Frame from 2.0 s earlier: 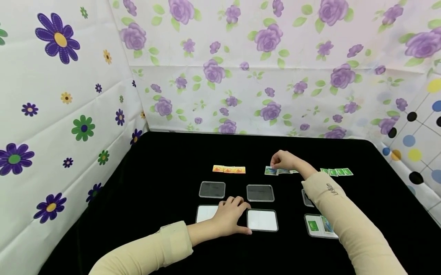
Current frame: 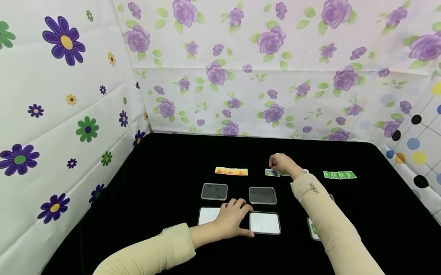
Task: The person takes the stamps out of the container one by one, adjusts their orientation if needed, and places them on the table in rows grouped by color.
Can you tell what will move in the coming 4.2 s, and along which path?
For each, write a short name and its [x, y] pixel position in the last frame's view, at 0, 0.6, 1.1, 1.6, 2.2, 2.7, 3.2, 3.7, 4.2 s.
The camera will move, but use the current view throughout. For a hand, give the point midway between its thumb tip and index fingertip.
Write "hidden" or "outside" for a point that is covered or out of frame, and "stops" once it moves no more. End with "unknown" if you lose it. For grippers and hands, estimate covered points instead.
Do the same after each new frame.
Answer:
left hand: [250, 220] [251, 220] [252, 219] [258, 220] [276, 218] [288, 215] [303, 215] [310, 215] [315, 217]
right hand: [268, 167] [273, 166] [277, 167] [279, 169] [282, 170] [289, 172] [303, 181] [316, 199] [326, 215]

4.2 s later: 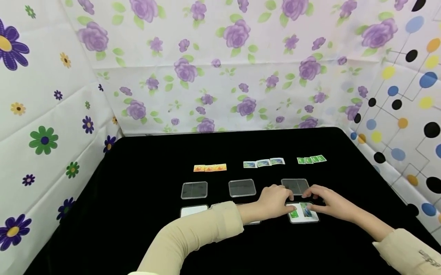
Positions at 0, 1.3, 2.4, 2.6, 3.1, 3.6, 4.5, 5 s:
green stamp: [294, 214] [294, 214] [294, 213] [294, 213] [296, 214] [294, 213] [288, 189] [290, 175]
left hand: [290, 203] [291, 211] [292, 212] [292, 212] [293, 213] [292, 211] [286, 185] [285, 171]
right hand: [300, 201] [302, 211] stops

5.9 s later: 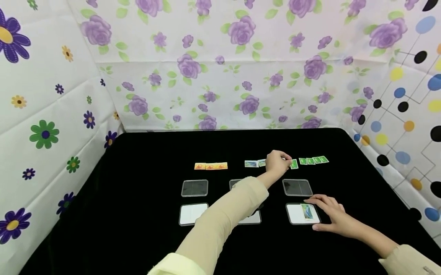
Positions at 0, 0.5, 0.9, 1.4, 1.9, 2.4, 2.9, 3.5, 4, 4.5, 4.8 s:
left hand: [288, 160] [290, 155] [289, 154] [288, 156] [288, 155] [291, 154] [292, 156] [291, 156] [290, 159] [291, 168] [294, 175]

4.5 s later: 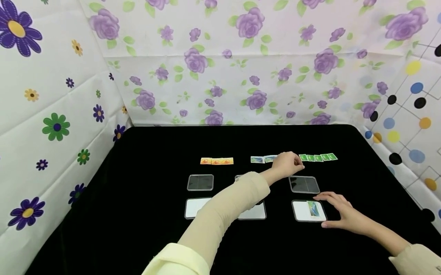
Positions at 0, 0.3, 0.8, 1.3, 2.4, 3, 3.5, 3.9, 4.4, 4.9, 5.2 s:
blue landscape stamp: [314, 209] [314, 209] [314, 209] [314, 209] [310, 208] [310, 207] [307, 207] [301, 206] [298, 199] [287, 185] [276, 178]
left hand: [298, 166] [301, 172] [304, 189] [307, 202] [304, 205] [304, 201] [304, 198] [297, 197] [288, 193] [277, 177] [268, 172]

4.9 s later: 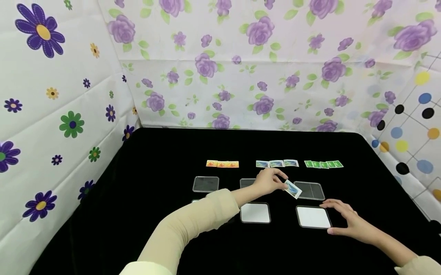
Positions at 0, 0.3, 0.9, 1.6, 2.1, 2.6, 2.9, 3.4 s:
blue landscape stamp: [293, 189] [282, 182] [262, 168] [248, 162] [247, 162] [249, 163] [250, 163] hidden
left hand: [283, 181] [273, 176] [254, 165] [242, 159] stops

